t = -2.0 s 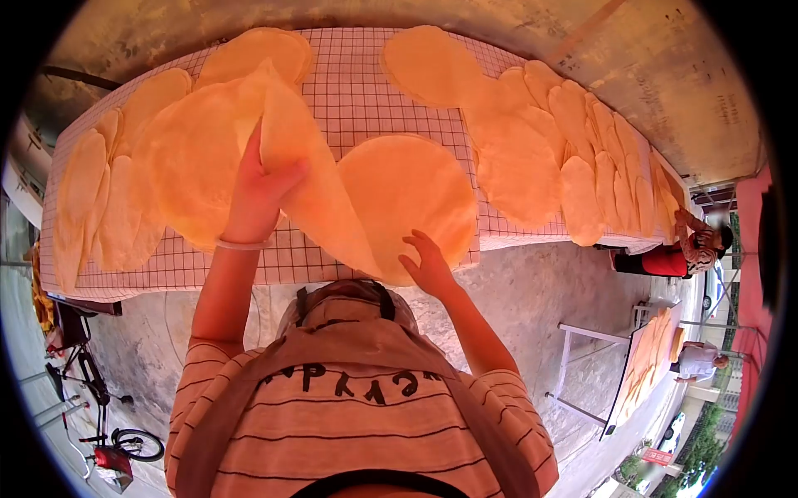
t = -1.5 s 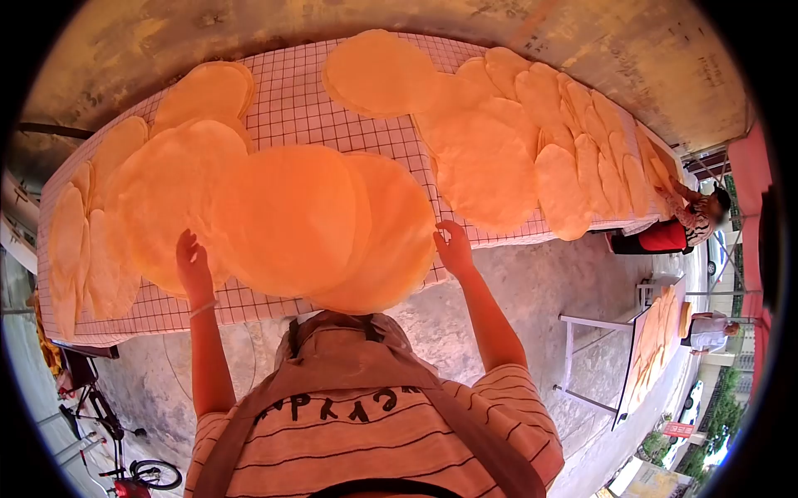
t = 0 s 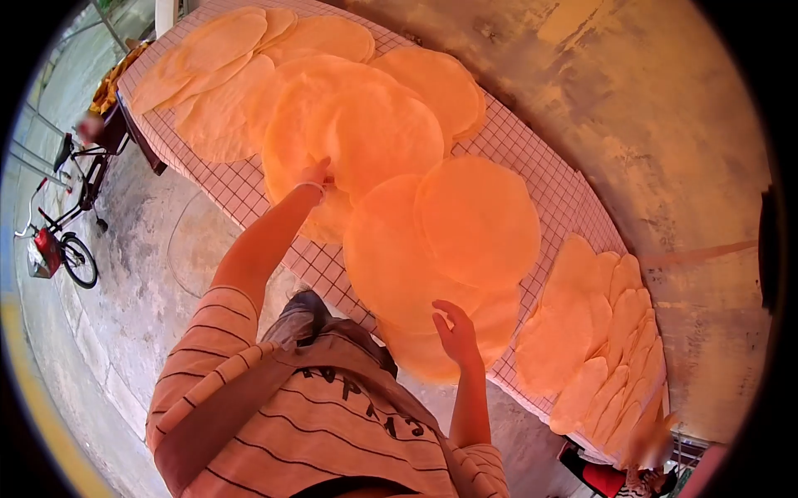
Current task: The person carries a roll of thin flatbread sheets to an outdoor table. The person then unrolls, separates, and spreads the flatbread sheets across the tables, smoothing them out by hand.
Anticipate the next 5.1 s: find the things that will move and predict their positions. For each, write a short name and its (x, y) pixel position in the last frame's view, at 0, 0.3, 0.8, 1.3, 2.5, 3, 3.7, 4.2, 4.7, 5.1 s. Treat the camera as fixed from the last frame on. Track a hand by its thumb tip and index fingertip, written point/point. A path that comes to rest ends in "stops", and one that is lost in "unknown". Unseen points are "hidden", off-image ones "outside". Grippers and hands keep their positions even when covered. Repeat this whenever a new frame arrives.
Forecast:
round thin flatbread sheet: (378, 139) (377, 131) (377, 128) (374, 181) hidden hidden hidden hidden hidden hidden
round thin flatbread sheet: hidden hidden hidden (326, 104) (309, 123) (319, 130) (353, 165) (396, 217) (552, 266) (423, 163)
round thin flatbread sheet: hidden hidden hidden hidden hidden hidden (310, 123) (353, 126) (349, 109) (248, 164)
left hand: (330, 161)/(331, 168) (347, 148)/(342, 140) (347, 131)/(345, 127) (386, 270)/(396, 273) (276, 163)/(283, 169) (269, 134)/(278, 140) (249, 129)/(260, 123) (275, 128)/(274, 122) (306, 111)/(313, 110) (187, 114)/(193, 106)
right hand: (436, 317)/(437, 305) (374, 272)/(378, 261) (314, 234)/(316, 224) (447, 226)/(436, 215) (275, 174)/(290, 165) (332, 138)/(338, 138) (304, 133)/(313, 134) (432, 220)/(420, 183) (597, 235)/(595, 225) (313, 176)/(330, 170)

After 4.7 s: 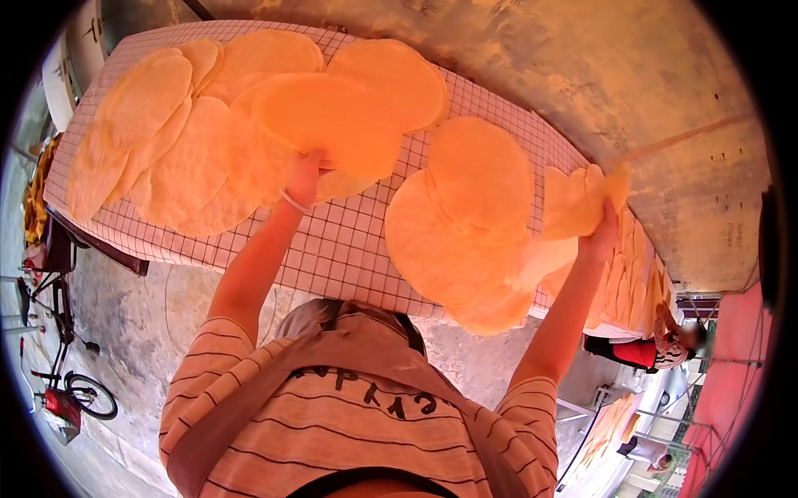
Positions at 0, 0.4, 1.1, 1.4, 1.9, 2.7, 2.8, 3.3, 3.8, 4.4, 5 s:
round thin flatbread sheet: (574, 218) (432, 160) (432, 160) (432, 160) (432, 160) (432, 160) (432, 160) hidden hidden hidden hidden
round thin flatbread sheet: (327, 124) (261, 223) (363, 217) (372, 231) (337, 218) (358, 231) (364, 223) (364, 223) hidden hidden hidden
left hand: (321, 149)/(324, 144) (200, 205)/(198, 191) (282, 188)/(304, 177) (309, 226)/(325, 225) (263, 200)/(280, 199) (291, 228)/(274, 205) (364, 247)/(362, 216) (408, 240)/(404, 211) (494, 396)/(514, 387) (466, 347)/(462, 341) (532, 407)/(529, 406)
right hand: (611, 198)/(605, 188) (360, 213)/(366, 199) (414, 234)/(422, 214) (345, 248)/(356, 231) (554, 262)/(546, 250) (357, 302)/(363, 280) (363, 308)/(367, 290) (419, 359)/(421, 349) (492, 413)/(490, 405) (472, 440)/(468, 439) (460, 475)/(457, 472)

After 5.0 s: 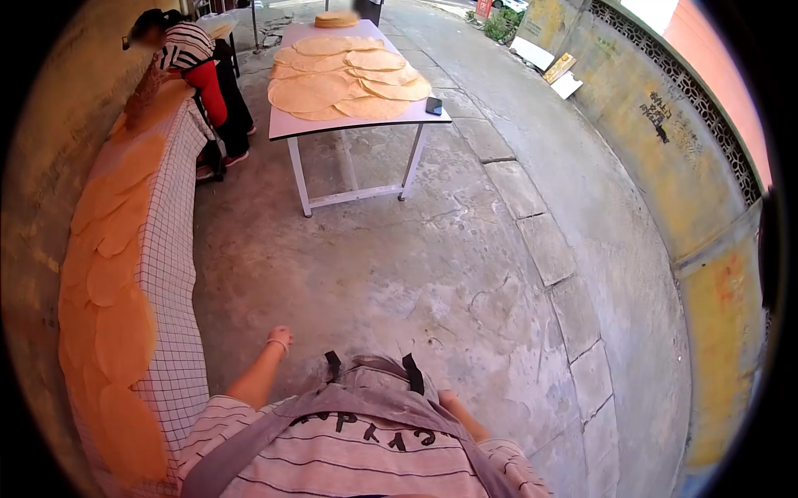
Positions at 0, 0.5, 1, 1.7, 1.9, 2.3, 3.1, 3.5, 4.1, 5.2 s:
left hand: (289, 333)/(292, 333) (303, 324)/(302, 328) (409, 146)/(409, 147) (400, 95)/(400, 97) (404, 96)/(403, 97) (404, 96)/(403, 98) (403, 99)/(401, 99) (408, 99)/(407, 98) (405, 119)/(403, 118) (449, 154)/(441, 158)
right hand: (435, 391)/(433, 393) (461, 290)/(459, 293) (477, 248)/(474, 253) (500, 165)/(499, 168) (494, 153)/(492, 158) (502, 149)/(502, 152) (513, 147)/(513, 151) (500, 143)/(498, 146) (501, 151)/(500, 156) (517, 151)/(517, 155)

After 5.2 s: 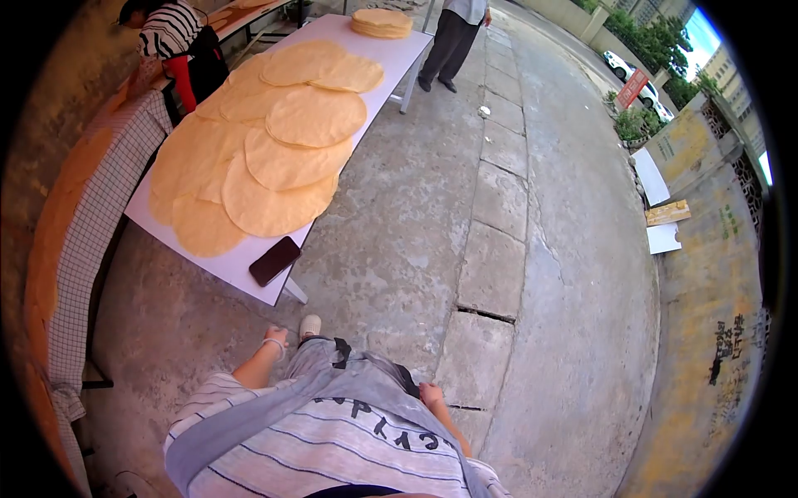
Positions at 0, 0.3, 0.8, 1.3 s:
left hand: (287, 332)/(280, 328) (312, 344)/(310, 345) stops

